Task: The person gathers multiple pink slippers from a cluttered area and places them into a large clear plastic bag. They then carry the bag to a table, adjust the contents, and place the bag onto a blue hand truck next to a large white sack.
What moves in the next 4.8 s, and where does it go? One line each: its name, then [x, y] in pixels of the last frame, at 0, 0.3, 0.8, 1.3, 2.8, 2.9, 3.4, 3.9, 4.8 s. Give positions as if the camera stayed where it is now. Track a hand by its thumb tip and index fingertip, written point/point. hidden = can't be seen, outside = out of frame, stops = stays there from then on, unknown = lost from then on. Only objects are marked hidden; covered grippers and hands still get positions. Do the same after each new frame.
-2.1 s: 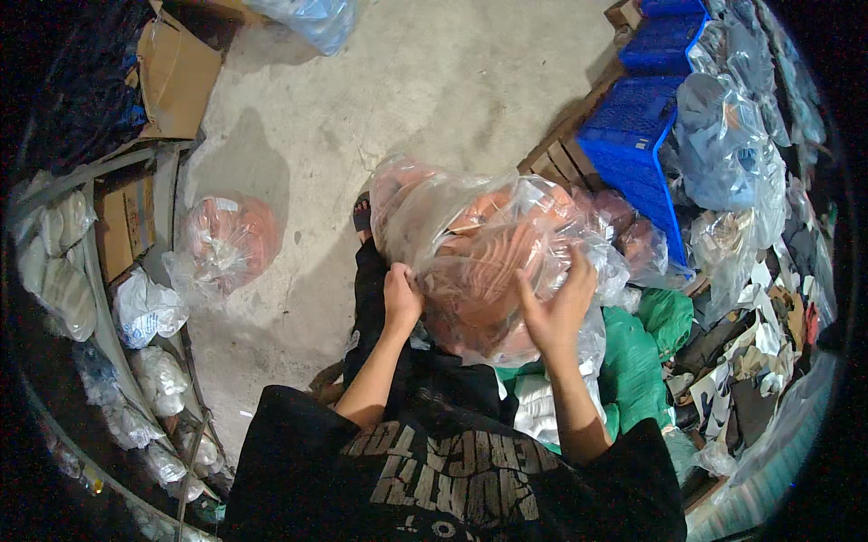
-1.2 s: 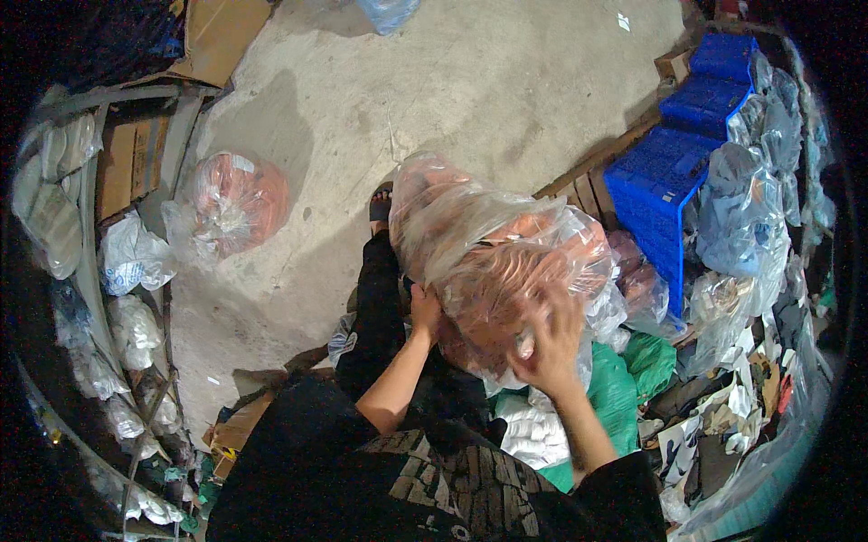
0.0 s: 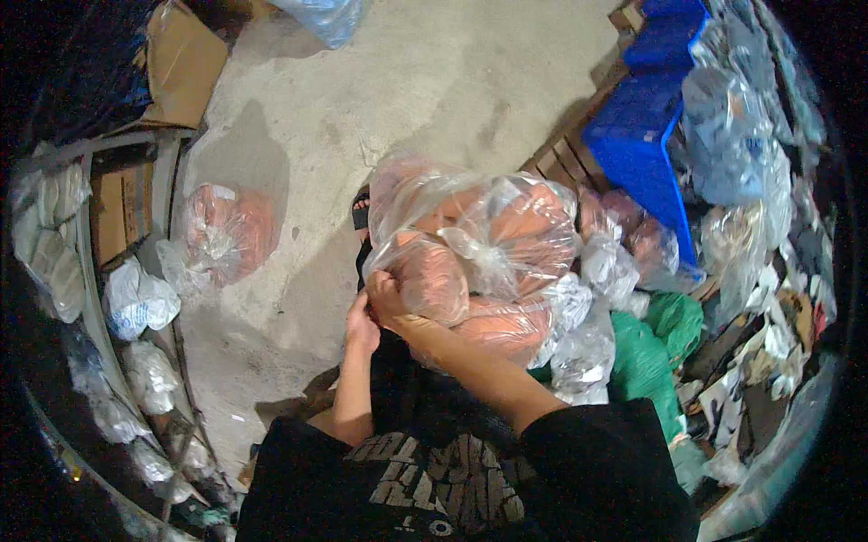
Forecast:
large clear plastic bag of pink slipper bundles: [472, 257] [482, 279] [454, 268] [434, 261] [504, 269] [511, 272] [509, 276] [503, 262] [504, 256]
small labelled clear bag of pink slippers: [499, 329] [507, 344] [464, 326] [447, 309] [484, 318] [491, 317] [496, 309] [492, 286] [497, 277]
left hand: [365, 285]/[378, 278] [374, 292]/[383, 288] [362, 282]/[367, 279] [335, 278]/[340, 278] [523, 319]/[523, 292] [525, 319]/[523, 291] [514, 363]/[526, 349] [484, 329]/[496, 319] [472, 339]/[481, 331]
right hand: [379, 295]/[384, 278] [408, 370]/[400, 353] [485, 325]/[479, 322] [484, 315]/[475, 310] [492, 306]/[489, 303] [501, 311]/[496, 308] [479, 315]/[471, 304] [487, 307]/[479, 299] [480, 308]/[485, 304]

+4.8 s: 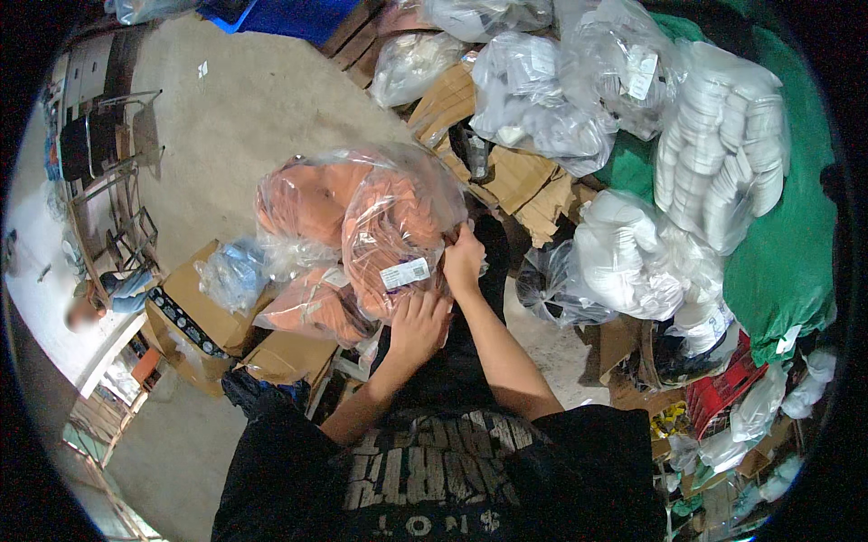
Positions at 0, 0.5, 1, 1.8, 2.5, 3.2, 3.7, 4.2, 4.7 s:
large clear plastic bag of pink slipper bundles: [364, 244] [356, 239] [362, 238] [364, 233] [369, 231] [383, 234] [391, 224] [398, 216] [398, 218]
small labelled clear bag of pink slippers: [393, 244] [392, 235] [405, 242] [414, 233] [419, 231] [449, 235] [458, 227] [458, 219] [461, 217]
left hand: [434, 304]/[433, 289] [423, 292]/[421, 284] [441, 341]/[439, 307] [456, 319]/[446, 279] [454, 314]/[444, 275] [445, 332]/[445, 302] [375, 320]/[384, 306] [396, 309]/[392, 299] [375, 309]/[372, 297]
right hand: [452, 242]/[455, 230] [444, 268]/[442, 239] [454, 263]/[455, 253] [458, 257]/[455, 242] [467, 263]/[465, 255] [484, 281]/[486, 253] [479, 271]/[483, 253] [485, 263]/[486, 250] [498, 243]/[497, 246]

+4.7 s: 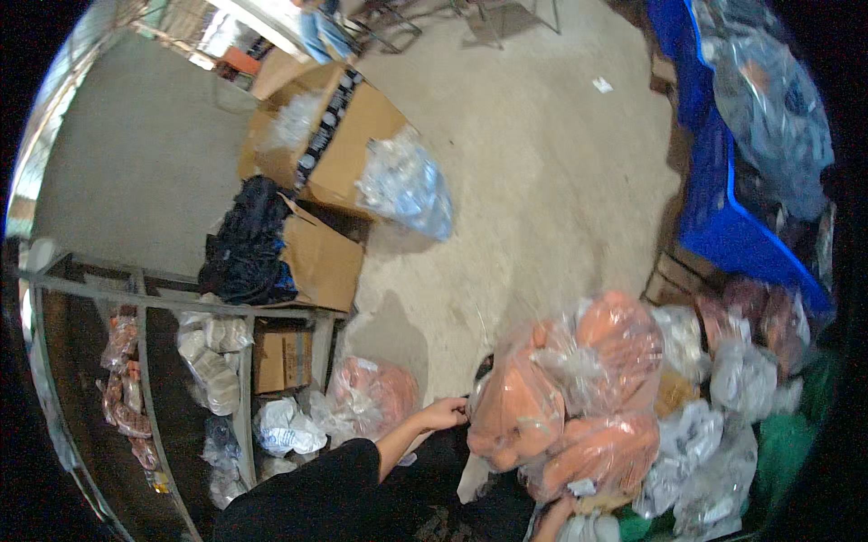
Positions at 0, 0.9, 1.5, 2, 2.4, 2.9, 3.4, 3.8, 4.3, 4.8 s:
large clear plastic bag of pink slipper bundles: [570, 400] [576, 396] [535, 415] [498, 390] [477, 359] [550, 283] [591, 211] [531, 193] [463, 147] [491, 100]
small labelled clear bag of pink slippers: [594, 458] [598, 454] [550, 473] [537, 428] [527, 363] [610, 296] [613, 266] [559, 230] [501, 128] [532, 82]
left hand: [475, 413]/[477, 398] [545, 340]/[545, 341] [486, 370]/[489, 376] [437, 386]/[450, 388] [437, 386]/[456, 384] [473, 294]/[481, 309] [566, 146]/[557, 164] [489, 153]/[491, 170] [438, 185]/[445, 191] [455, 134]/[457, 145]
right hand: [570, 484]/[563, 482] [652, 424]/[641, 423] [609, 435]/[599, 437] [567, 365]/[581, 376] [496, 290]/[520, 295] [607, 224]/[603, 243] [651, 247]/[635, 257] [600, 205]/[588, 218] [469, 90]/[485, 98] [503, 64]/[509, 73]

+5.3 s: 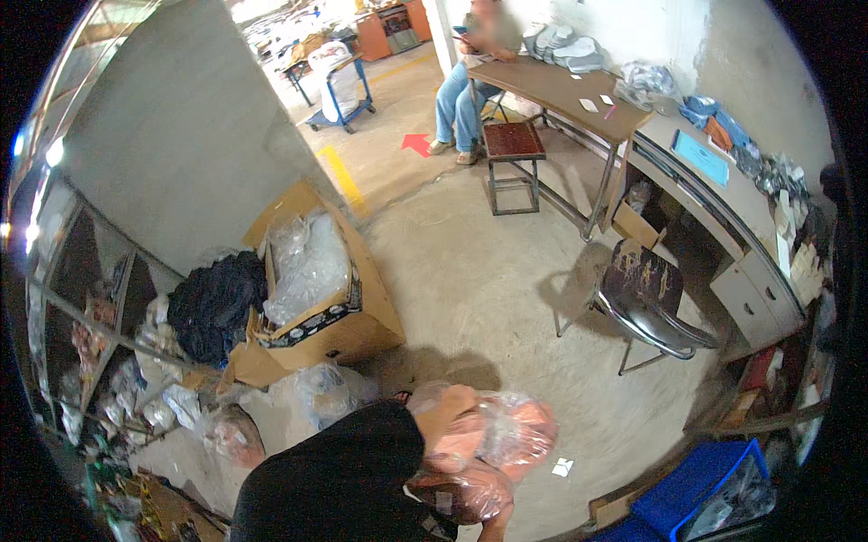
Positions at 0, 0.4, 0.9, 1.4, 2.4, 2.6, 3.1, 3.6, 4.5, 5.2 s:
large clear plastic bag of pink slipper bundles: [481, 447] [471, 415] [421, 347] [446, 316] [512, 248] [486, 242] [450, 218] [510, 204] [523, 188] [505, 184]
small labelled clear bag of pink slippers: [464, 492] [448, 451] [446, 370] [485, 320] [525, 277] [497, 265] [480, 222] [544, 218] [536, 204] [531, 193]
left hand: [475, 409]/[470, 404] [470, 375]/[467, 374] [392, 343]/[392, 355] [410, 345]/[408, 357] [481, 220]/[473, 232] [451, 222]/[447, 235] [422, 232]/[430, 245] [468, 202]/[468, 216] [497, 164]/[490, 176] [467, 182]/[467, 197]
right hand: [500, 483]/[488, 483] [486, 435]/[476, 437] [466, 331]/[473, 345] [479, 276]/[485, 285] [551, 272]/[548, 278] [528, 248]/[528, 259] [472, 182]/[478, 192] [552, 197]/[552, 208] [564, 203]/[563, 214] [541, 175]/[548, 187]

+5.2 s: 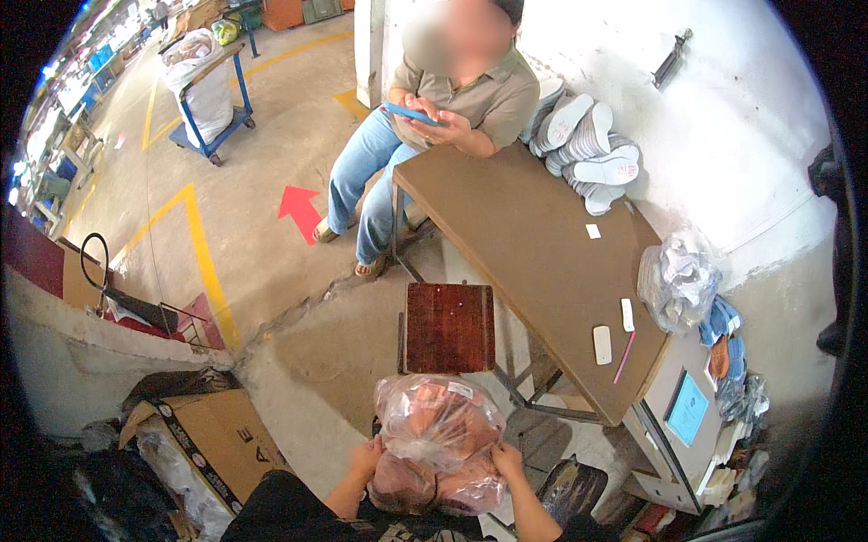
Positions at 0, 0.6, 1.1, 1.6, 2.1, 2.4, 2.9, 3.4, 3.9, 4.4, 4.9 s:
large clear plastic bag of pink slipper bundles: [437, 444] [450, 434] [453, 431] [456, 389] [458, 418] [458, 426] [454, 424] [454, 424] [451, 423] [466, 429] [461, 431]
small labelled clear bag of pink slippers: [473, 482] [488, 472] [491, 463] [498, 456] [504, 449] [498, 458] [502, 457] [506, 456] [511, 454] stops
left hand: [380, 437]/[380, 446] [386, 434]/[379, 436] [382, 436]/[380, 441] [357, 419]/[358, 420] [371, 436]/[374, 440] [390, 447]/[405, 453] [394, 456]/[406, 456] [401, 455]/[415, 453] [403, 457]/[417, 457] [405, 453]/[401, 456] [408, 455]/[406, 459]
right hand: [491, 444]/[495, 449] [524, 435]/[519, 442] [554, 392]/[553, 388] unknown

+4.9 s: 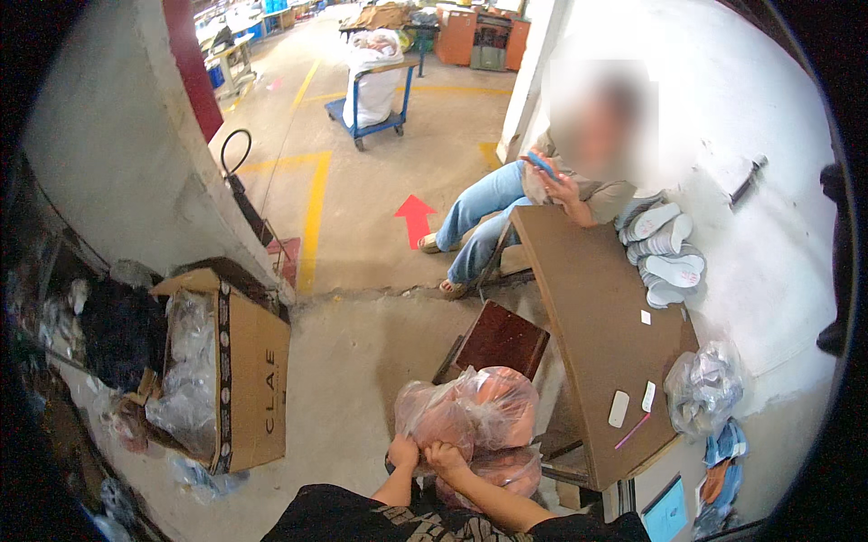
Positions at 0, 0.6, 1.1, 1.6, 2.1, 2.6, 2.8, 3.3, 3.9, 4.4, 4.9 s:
large clear plastic bag of pink slipper bundles: [471, 431] [468, 431] [463, 425] [454, 426] [464, 427] [469, 441] [465, 440] [468, 433] [466, 424] stops
small labelled clear bag of pink slippers: [502, 474] [500, 476] [478, 480] [479, 477] [485, 477] [487, 491] [483, 487] [482, 478] [480, 479] [480, 472] [502, 461]
left hand: [410, 437]/[405, 441] [407, 451]/[398, 450] [415, 452]/[423, 450] [420, 445]/[421, 443] [418, 452]/[411, 452] [405, 455]/[396, 461] [405, 464]/[395, 467] [418, 466]/[423, 462] [421, 479]/[419, 473] [440, 479]/[444, 476] [435, 481]/[443, 476]
right hand: [435, 456]/[435, 451] [426, 459]/[430, 460] [427, 450]/[431, 448] [420, 445]/[424, 436] [486, 434]/[486, 430] [533, 482]/[520, 484] [530, 478]/[513, 475] [530, 469]/[507, 466] [527, 474]/[498, 474] [512, 455]/[484, 456] [508, 485]/[489, 484]

